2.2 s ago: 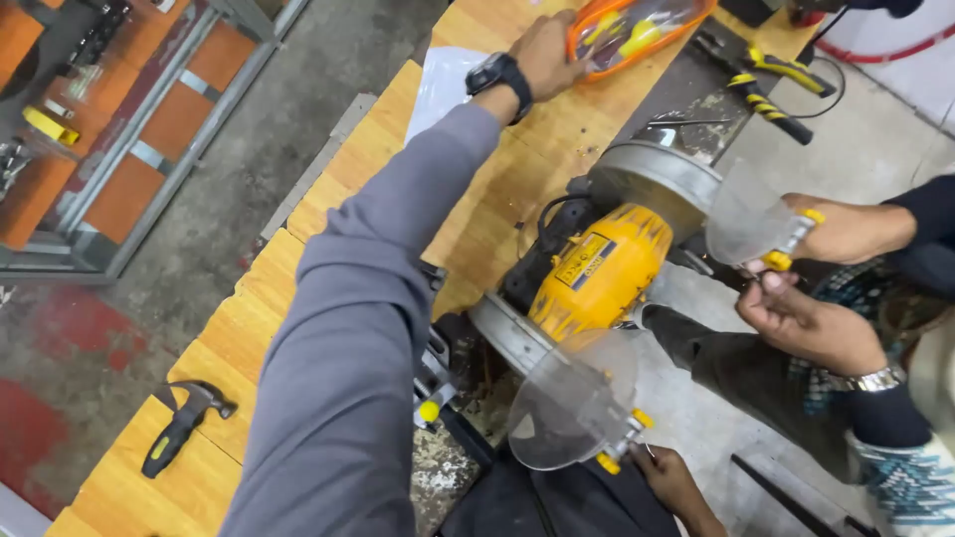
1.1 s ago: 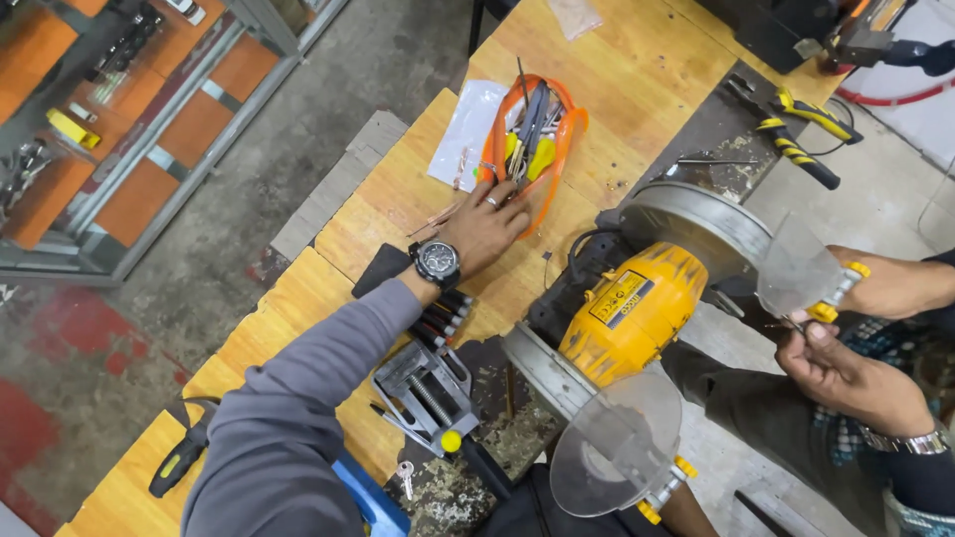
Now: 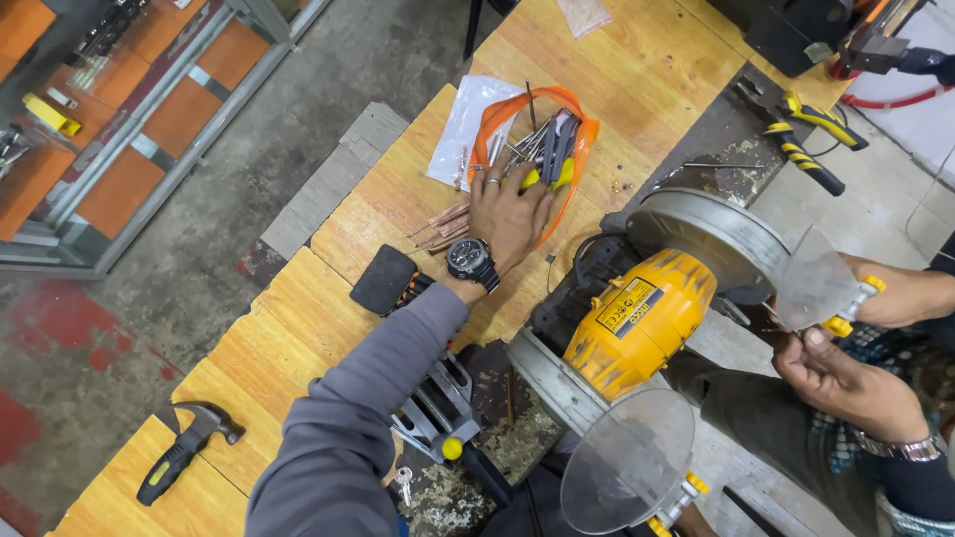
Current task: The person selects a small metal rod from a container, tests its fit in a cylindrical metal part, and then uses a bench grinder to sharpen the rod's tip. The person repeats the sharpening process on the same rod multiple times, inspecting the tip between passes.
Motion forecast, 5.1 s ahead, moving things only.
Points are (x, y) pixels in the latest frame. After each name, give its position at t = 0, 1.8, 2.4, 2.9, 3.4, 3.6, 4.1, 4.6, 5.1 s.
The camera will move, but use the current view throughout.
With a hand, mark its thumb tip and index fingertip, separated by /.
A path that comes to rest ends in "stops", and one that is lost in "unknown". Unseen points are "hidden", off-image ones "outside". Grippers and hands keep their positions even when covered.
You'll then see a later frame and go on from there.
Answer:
clear tool pouch with orange trim: (537, 152) (507, 150) stops
left hand: (552, 196)/(545, 192) (494, 162)/(491, 155) (439, 535)/(442, 511) outside outside outside outside outside outside
right hand: (811, 349)/(816, 339) (670, 423)/(649, 404) (538, 521)/(524, 506) outside outside outside outside outside outside

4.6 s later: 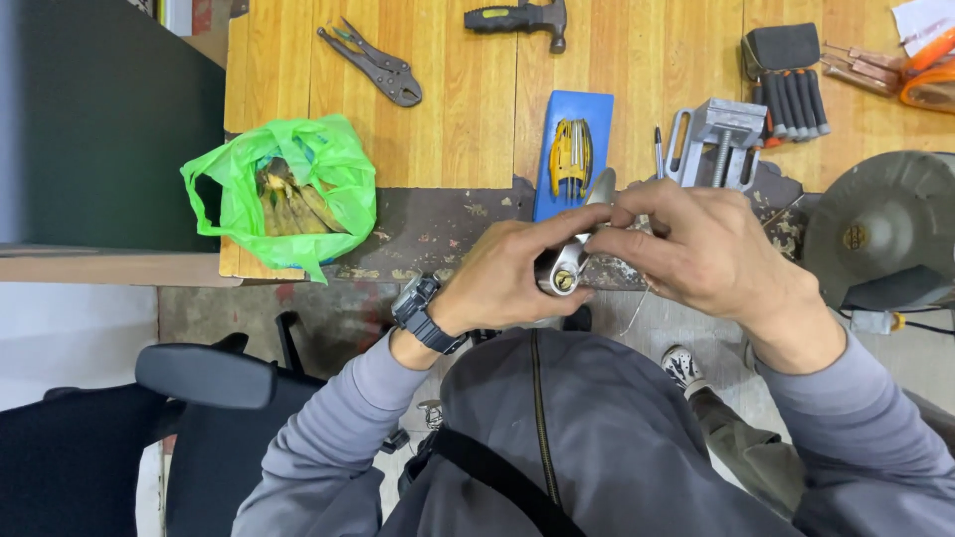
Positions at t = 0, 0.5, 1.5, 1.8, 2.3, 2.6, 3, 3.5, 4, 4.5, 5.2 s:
silver door lever handle with lock cylinder: (573, 254) (580, 261) (580, 259) (577, 260) (573, 267) (571, 264) (570, 252) (567, 219) (582, 216) (587, 226) (588, 231)
metal pick with flat brown handle: (642, 301) (648, 314) (643, 314) (642, 318) (626, 321) (632, 328) (638, 293) (672, 269) (753, 303) (727, 238) (693, 257)
thin bent metal tension rod: (583, 263) (593, 272) (595, 267) (588, 278) (583, 276) (582, 270) (590, 260) (598, 225) (607, 224) (620, 235) (614, 240)
left hand: (587, 290)/(613, 202) (595, 296)/(622, 217) (597, 301)/(625, 218) (591, 297)/(621, 216) (586, 299)/(616, 225) (591, 294)/(617, 234) (575, 285)/(613, 243) (590, 246)/(611, 202) (603, 243)/(639, 200) (610, 273)/(640, 204) (595, 270)/(637, 212)
right hand: (601, 229)/(589, 227) (626, 244)/(609, 246) (632, 264)/(607, 250) (632, 294)/(605, 261) (610, 279)/(595, 261) (616, 294)/(596, 259) (628, 279)/(623, 246) (650, 287)/(665, 245) (681, 297)/(702, 270) (658, 231)/(696, 239) (631, 239)/(682, 245)

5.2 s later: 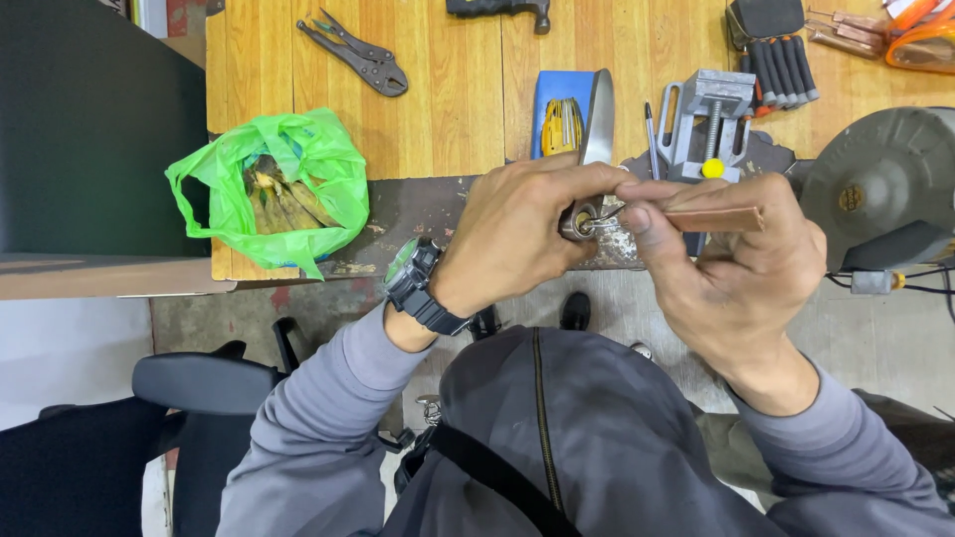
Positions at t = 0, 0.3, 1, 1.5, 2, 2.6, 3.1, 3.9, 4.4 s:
metal pick with flat brown handle: (694, 219) (686, 224) (677, 228) (699, 212) (682, 222) (686, 226) (713, 221) (685, 224) (682, 246)
left hand: (594, 245)/(633, 182) (595, 243)/(631, 183) (595, 244)/(626, 181) (609, 248)/(630, 178) (616, 246)/(631, 178) (621, 251)/(637, 184) (609, 245)/(644, 193) (625, 241)/(639, 192) (621, 246)/(640, 194)
right hand: (631, 206)/(682, 209) (624, 207)/(674, 215) (619, 232)/(667, 219) (629, 216)/(679, 196) (617, 219)/(663, 198) (625, 226)/(659, 210) (647, 216)/(702, 204) (625, 218)/(680, 207) (622, 234)/(663, 223)

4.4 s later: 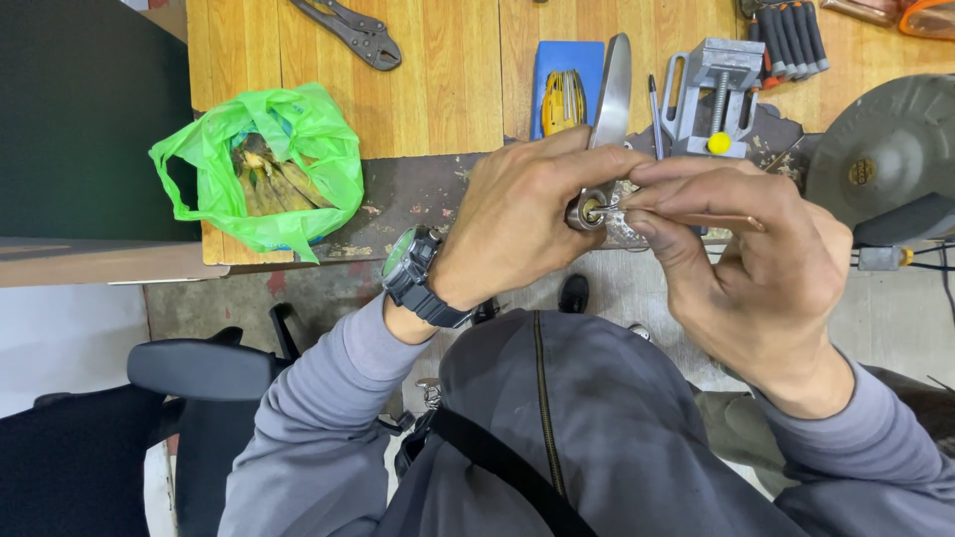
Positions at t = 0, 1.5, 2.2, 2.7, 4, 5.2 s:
metal pick with flat brown handle: (694, 219) (684, 219) (693, 200) (698, 193) (680, 211) (683, 214)
left hand: (626, 222)/(648, 166) (632, 220)/(644, 169) (628, 237)/(643, 164) (633, 215)/(642, 164) (630, 213)/(644, 167) (610, 210)/(639, 169)
right hand: (630, 208)/(674, 195) (625, 211)/(665, 196) (631, 203)/(658, 187) (631, 188)/(681, 175) (625, 201)/(650, 191) (620, 206)/(653, 194)

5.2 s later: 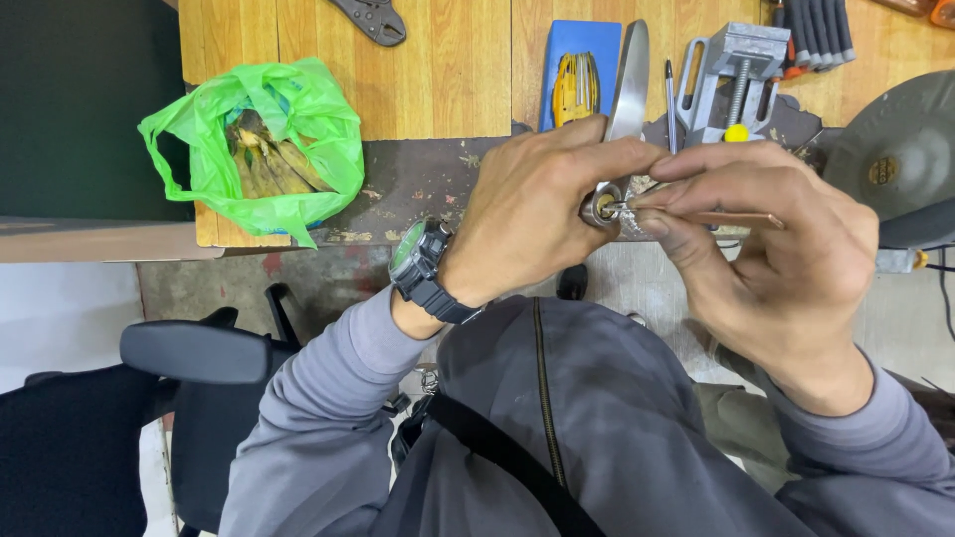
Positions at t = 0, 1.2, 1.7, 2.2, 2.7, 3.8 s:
metal pick with flat brown handle: (710, 218) (709, 220) (699, 235) (701, 214) (695, 229) (703, 216)
left hand: (626, 207)/(660, 165) (629, 204)/(666, 159) (642, 222)/(661, 169) (617, 215)/(660, 168) (620, 210)/(662, 167) (625, 217)/(661, 165)

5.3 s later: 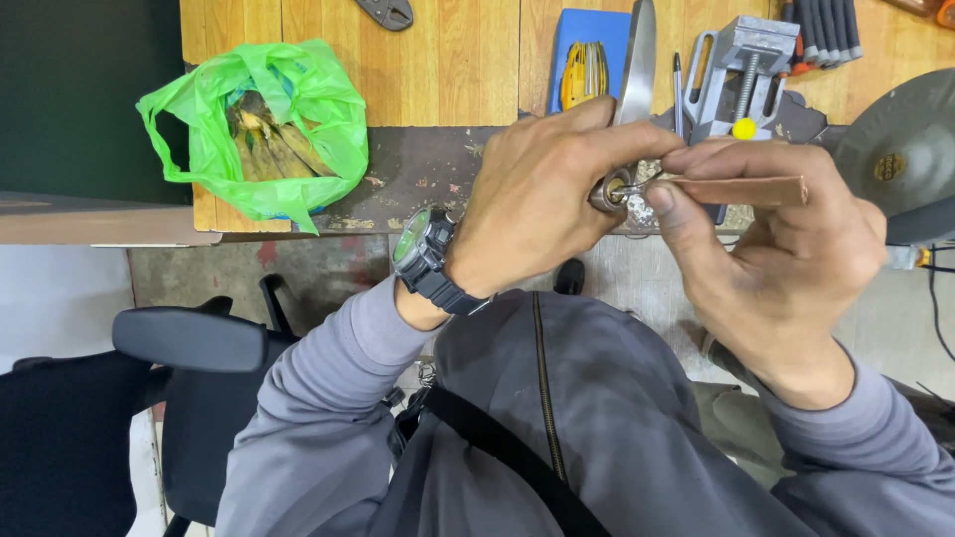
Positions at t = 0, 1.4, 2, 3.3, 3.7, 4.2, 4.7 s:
silver door lever handle with lock cylinder: (615, 176) (618, 170) (614, 169) (618, 93) (608, 95) (612, 150) (553, 148)
metal pick with flat brown handle: (724, 191) (711, 208) (747, 191) (705, 184) (692, 179) (703, 109) (598, 123)
thin bent metal tension rod: (646, 180) (643, 177) (651, 173) (635, 138) (630, 141) (632, 138) hidden
left hand: (632, 200)/(674, 153) (601, 198)/(675, 145) (622, 181)/(676, 145) (631, 142)/(681, 100) (622, 140)/(675, 94) (617, 188)/(673, 53) (569, 183)/(596, 65)
right hand: (653, 179)/(710, 169) (655, 185)/(682, 183) (673, 175)/(729, 166) (664, 153)/(671, 185) (648, 151)/(657, 175) (640, 125)/(641, 122) (577, 113)/(574, 139)

